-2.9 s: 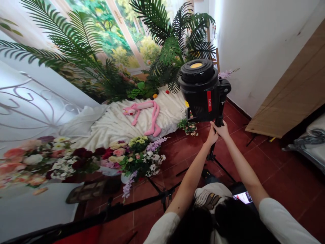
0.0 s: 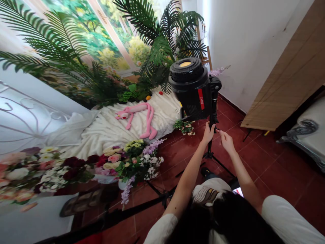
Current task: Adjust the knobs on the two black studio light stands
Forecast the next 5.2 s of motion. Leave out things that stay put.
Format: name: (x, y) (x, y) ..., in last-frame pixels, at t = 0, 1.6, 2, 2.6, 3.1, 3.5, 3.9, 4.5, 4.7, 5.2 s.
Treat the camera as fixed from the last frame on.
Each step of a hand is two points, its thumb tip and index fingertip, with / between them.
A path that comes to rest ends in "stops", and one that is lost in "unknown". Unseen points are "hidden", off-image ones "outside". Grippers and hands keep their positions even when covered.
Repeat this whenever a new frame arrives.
black light stand with red-striped LED lamp: (213, 112) (207, 139) stops
black light stand with bowl reflector lamp: (113, 218) hidden (10, 237) (28, 222) (11, 229) (5, 232) (11, 228) (8, 231) (7, 231) outside
right hand: (221, 132)/(216, 129) (108, 214)/(111, 182) (99, 210)/(104, 202) (107, 199)/(118, 200) (99, 210)/(108, 205) (102, 209)/(106, 205) (92, 209)/(105, 207) (103, 207)/(105, 201) (107, 206)/(100, 201) outside

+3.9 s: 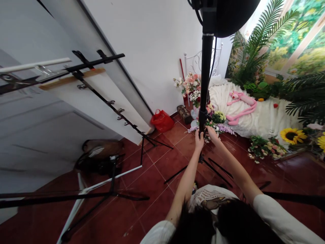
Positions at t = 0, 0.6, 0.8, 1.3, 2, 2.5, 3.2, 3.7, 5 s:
black light stand with red-striped LED lamp: (315, 200) (315, 200) (315, 200) (315, 200) (315, 200) (315, 200) (315, 200) (315, 200) outside
black light stand with bowl reflector lamp: (204, 103) (204, 103) (204, 103) (204, 103) (203, 109) (204, 110) (203, 111) (203, 112) (216, 143)
left hand: (202, 132)/(202, 129) (202, 132)/(202, 129) (202, 132)/(202, 129) (202, 131)/(201, 129) (204, 133)/(201, 128) (204, 133)/(202, 129) (204, 133)/(201, 129) (204, 133)/(202, 129) (322, 193)/(324, 191)
right hand: (206, 124)/(205, 128) (207, 128)/(208, 127) (208, 130)/(208, 125) (199, 125)/(202, 113) (196, 120)/(198, 116) (205, 135)/(206, 126) (208, 127)/(206, 125) (205, 128)/(204, 128) outside

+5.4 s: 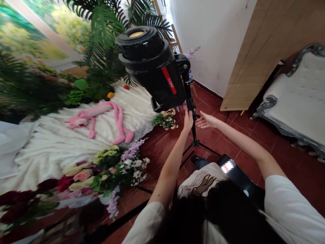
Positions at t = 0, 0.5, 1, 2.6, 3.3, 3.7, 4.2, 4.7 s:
black light stand with red-striped LED lamp: (189, 98) (189, 98) (190, 98) (187, 81) (187, 83) (189, 85) stops
right hand: (201, 111)/(198, 120) (199, 114)/(197, 118) (198, 115)/(197, 117) (180, 95)/(184, 92) (187, 102)/(191, 92) (196, 119)/(200, 120) (197, 115)/(202, 119) (195, 116)/(200, 121)

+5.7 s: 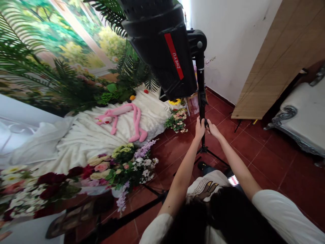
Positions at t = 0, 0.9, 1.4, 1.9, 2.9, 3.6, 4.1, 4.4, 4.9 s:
black light stand with red-striped LED lamp: (202, 95) (205, 120) stops
black light stand with bowl reflector lamp: (109, 227) (109, 227) (109, 227) outside (14, 243) outside outside outside outside
left hand: (203, 119)/(203, 116) (115, 198)/(123, 190) outside (87, 239)/(90, 227) (85, 240)/(92, 225) (85, 240)/(91, 225) (86, 237)/(86, 228) stops
right hand: (209, 118)/(210, 130) (159, 150)/(168, 155) (111, 196)/(128, 191) (90, 223)/(111, 219) (90, 221)/(104, 215) (91, 223)/(99, 216) unknown

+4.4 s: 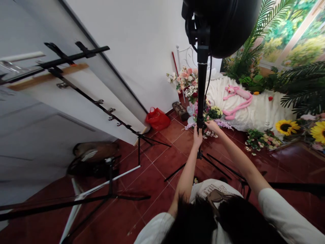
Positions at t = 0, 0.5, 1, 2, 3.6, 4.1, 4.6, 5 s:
black light stand with bowl reflector lamp: (201, 105) (201, 105) (201, 105) (202, 98) (201, 99) stops
left hand: (200, 127)/(199, 123) (200, 127)/(199, 123) (200, 127)/(200, 123) (201, 127)/(199, 124) (201, 128)/(200, 125) (201, 128)/(200, 125) (201, 128)/(200, 124) (203, 134)/(196, 130)
right hand: (202, 123)/(205, 128) (206, 126)/(205, 121) (203, 127)/(203, 118) (193, 105)/(195, 105) (204, 122)/(204, 120) unknown

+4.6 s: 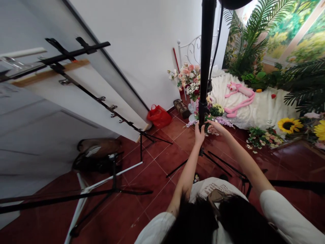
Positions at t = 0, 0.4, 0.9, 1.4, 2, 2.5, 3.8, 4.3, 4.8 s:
black light stand with red-striped LED lamp: (314, 186) (314, 186) (314, 186) (314, 186) outside outside outside outside outside
black light stand with bowl reflector lamp: (203, 97) (202, 97) (203, 131) stops
left hand: (203, 125)/(202, 122) (204, 131)/(198, 127) (238, 141)/(235, 138) (323, 173)/(323, 175) outside outside unknown
right hand: (207, 121)/(206, 124) (234, 141)/(231, 140) (276, 170)/(274, 168) (320, 201)/(314, 196) outside outside outside outside (323, 201)/(323, 196)

